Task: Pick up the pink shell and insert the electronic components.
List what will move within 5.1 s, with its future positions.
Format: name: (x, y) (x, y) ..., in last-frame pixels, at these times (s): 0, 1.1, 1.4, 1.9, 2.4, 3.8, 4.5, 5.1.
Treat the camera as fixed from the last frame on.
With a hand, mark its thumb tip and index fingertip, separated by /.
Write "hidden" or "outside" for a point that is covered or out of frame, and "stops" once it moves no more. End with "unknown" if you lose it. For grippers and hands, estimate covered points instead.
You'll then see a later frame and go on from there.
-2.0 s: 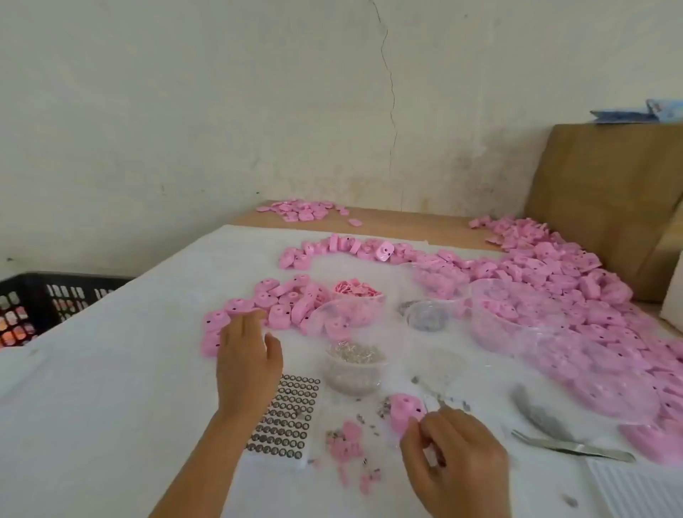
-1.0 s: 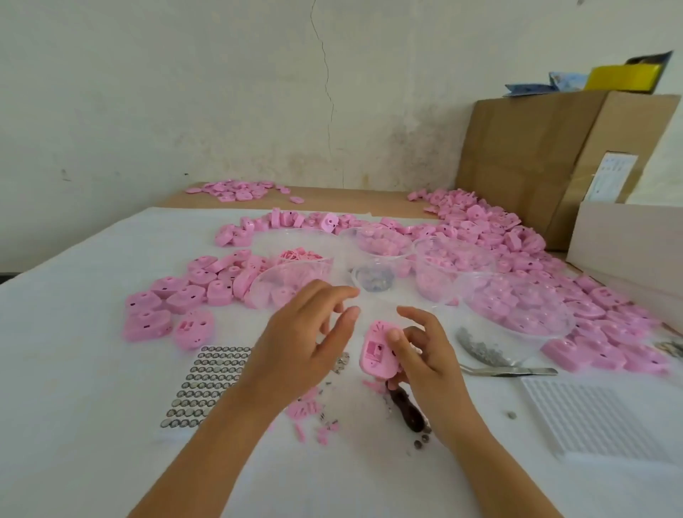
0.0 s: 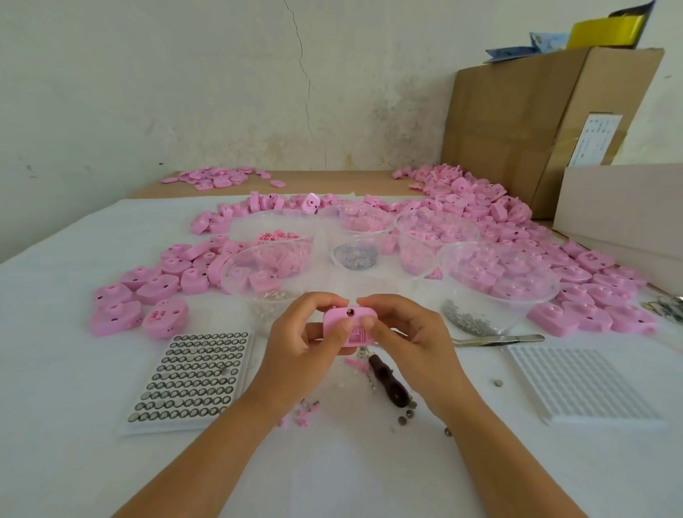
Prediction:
pink toy camera shell: (350, 326) (342, 312) (338, 307) (337, 304) (343, 309) (361, 322) (360, 327) (350, 313)
left hand: (350, 319)/(349, 305) (341, 306)/(336, 290) (336, 301)/(332, 285) (335, 297)/(332, 282) (342, 301)/(338, 286) (361, 319)/(362, 294) (366, 324)/(376, 301) (361, 309)/(359, 293)
right hand: (360, 317)/(354, 301) (348, 364)/(340, 363) (360, 357)/(350, 359) (339, 354)/(329, 352) (336, 357)/(334, 359) (363, 309)/(375, 303) (368, 315)/(374, 300) (361, 327)/(352, 294)

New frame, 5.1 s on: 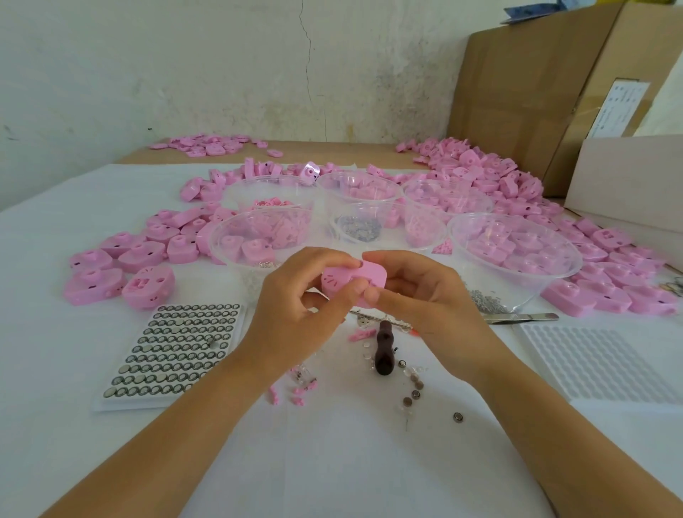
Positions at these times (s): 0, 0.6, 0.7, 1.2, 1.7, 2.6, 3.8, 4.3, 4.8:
pink toy camera shell: (354, 282) (360, 293) (363, 293) (358, 284) (358, 272) (332, 263) (363, 284) (368, 284) (376, 291)
left hand: (367, 278)/(365, 260) (378, 313)/(362, 277) (380, 313)/(366, 279) (371, 300)/(353, 267) (345, 262)/(357, 265) (306, 244)/(335, 248) (345, 271)/(374, 264) (369, 287)/(388, 273) (379, 304)/(390, 289)
right hand: (366, 297)/(356, 262) (379, 290)/(378, 250) (381, 289)/(381, 249) (406, 378)/(399, 370) (417, 349)/(400, 345) (359, 350)/(352, 352) (377, 291)/(374, 291) (380, 292)/(382, 277) (373, 299)/(380, 257)

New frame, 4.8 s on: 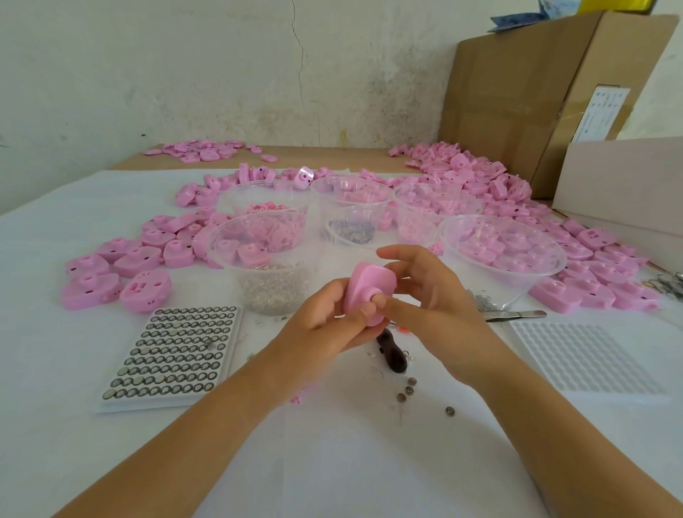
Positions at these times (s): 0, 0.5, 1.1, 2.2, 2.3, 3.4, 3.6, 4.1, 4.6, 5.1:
pink toy camera shell: (369, 290) (360, 287) (332, 293) (318, 269) (315, 270) (315, 296) (311, 296) (332, 297) (362, 306) (355, 309)
left hand: (373, 303)/(383, 289) (377, 293)/(368, 291) (327, 292)/(335, 310) (330, 274)/(326, 265) (324, 275)/(327, 256) (323, 291)/(367, 263) (304, 275)/(372, 252) (342, 265)/(362, 269) (392, 329)/(363, 257) (392, 334)/(363, 266)
right hand: (367, 298)/(373, 258) (368, 284)/(356, 253) (383, 329)/(387, 331) (370, 402)/(365, 401) (368, 368)/(364, 375) (394, 281)/(405, 272) (386, 287)/(400, 278) (397, 276)/(384, 263) (388, 277)/(380, 272) (360, 302)/(357, 293)

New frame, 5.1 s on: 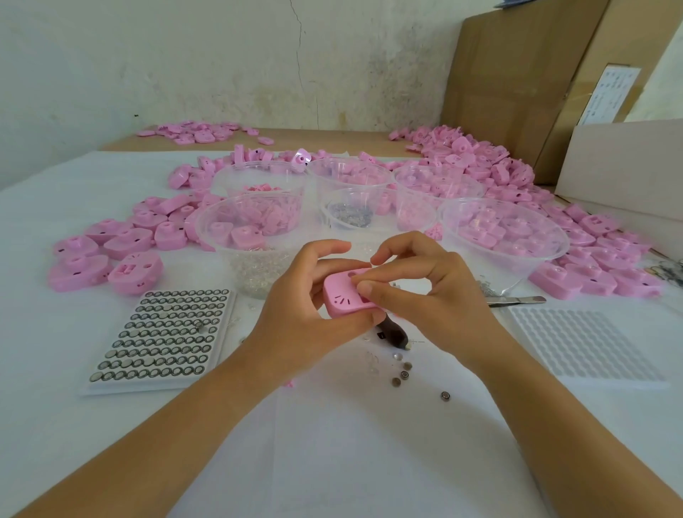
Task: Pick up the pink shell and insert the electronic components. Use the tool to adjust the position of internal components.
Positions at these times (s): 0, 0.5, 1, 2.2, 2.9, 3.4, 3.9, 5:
pink toy camera shell: (350, 292) (341, 268) (342, 267) (326, 249) (335, 254) (337, 256) (335, 256) (329, 258)
awl with dark wooden handle: (390, 330) (390, 330) (371, 330) (453, 260) (441, 313) (443, 313) (440, 317) (420, 324)
left hand: (388, 317)/(359, 247) (365, 293)/(350, 236) (351, 279)/(355, 237) (348, 265)/(335, 214) (362, 270)/(352, 216) (362, 270)/(354, 219) (362, 269)/(354, 214) (341, 267)/(344, 238)
right hand: (355, 285)/(352, 275) (390, 304)/(391, 298) (377, 318)/(348, 310) (400, 247)/(419, 241) (380, 282)/(397, 288) (382, 283)/(398, 290) (367, 278)/(385, 290) (370, 276)/(385, 290)

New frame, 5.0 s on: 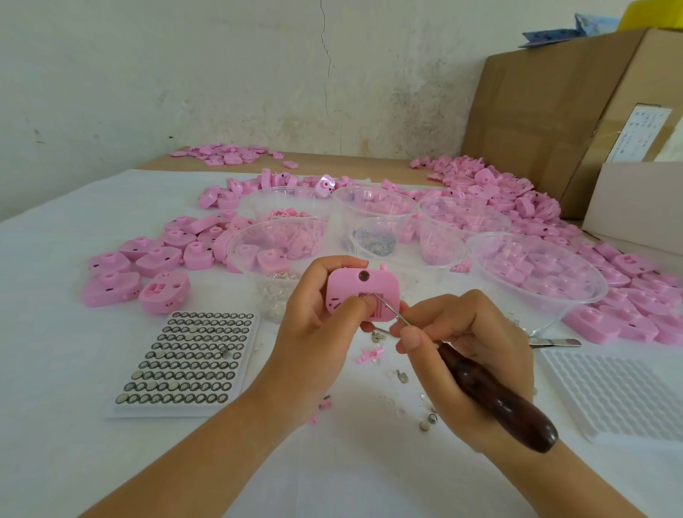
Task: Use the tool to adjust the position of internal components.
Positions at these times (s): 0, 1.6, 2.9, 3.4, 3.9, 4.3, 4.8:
pink toy camera shell: (363, 293) (365, 299) (365, 301) (365, 298) (369, 296) (370, 304) (375, 306)
awl with dark wooden handle: (487, 389) (498, 380) (508, 374) (536, 377) (460, 347) (467, 347) (524, 314)
left hand: (374, 302)/(379, 274) (372, 307)/(372, 275) (368, 310)/(371, 276) (370, 310)/(370, 274) (370, 286)/(374, 276) (376, 300)/(395, 285) (379, 295)/(398, 277)
right hand: (410, 318)/(423, 333) (398, 305)/(390, 328) (420, 302)/(409, 340) (449, 283)/(426, 315) (387, 317)/(402, 321) (388, 312)/(404, 304) (456, 270)/(436, 279)

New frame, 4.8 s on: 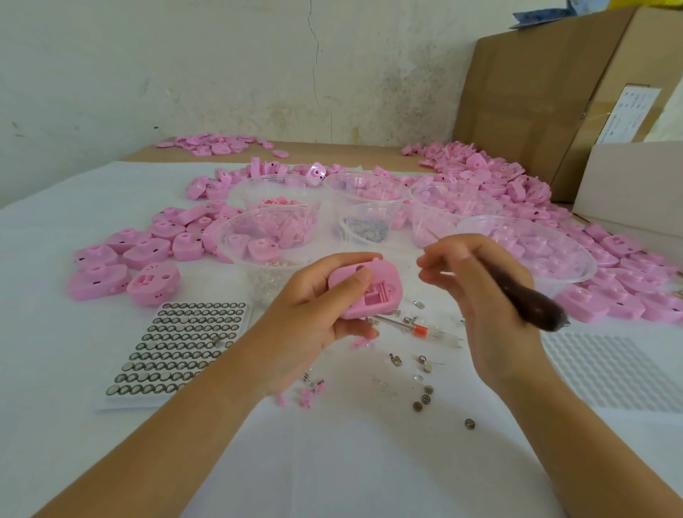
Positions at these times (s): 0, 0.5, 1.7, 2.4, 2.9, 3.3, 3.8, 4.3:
pink toy camera shell: (366, 289) (370, 307) (363, 318) (365, 323) (364, 324) (360, 328) (357, 336) (356, 335)
awl with dark wooden handle: (514, 293) (498, 291) (482, 298) (482, 296) (479, 297) (467, 302) (466, 306) (463, 309)
left hand: (370, 278)/(389, 260) (365, 309)/(394, 282) (367, 317)/(395, 307) (365, 324)/(399, 314) (368, 323)/(396, 314) (362, 326)/(391, 320) (364, 334)/(390, 325) (358, 331)/(384, 325)
right hand: (446, 250)/(427, 261) (418, 275)/(444, 309) (402, 293)/(429, 323) (401, 295)/(428, 324) (397, 298)/(419, 325) (390, 307)/(407, 327) (388, 312)/(415, 329) (379, 315)/(412, 334)

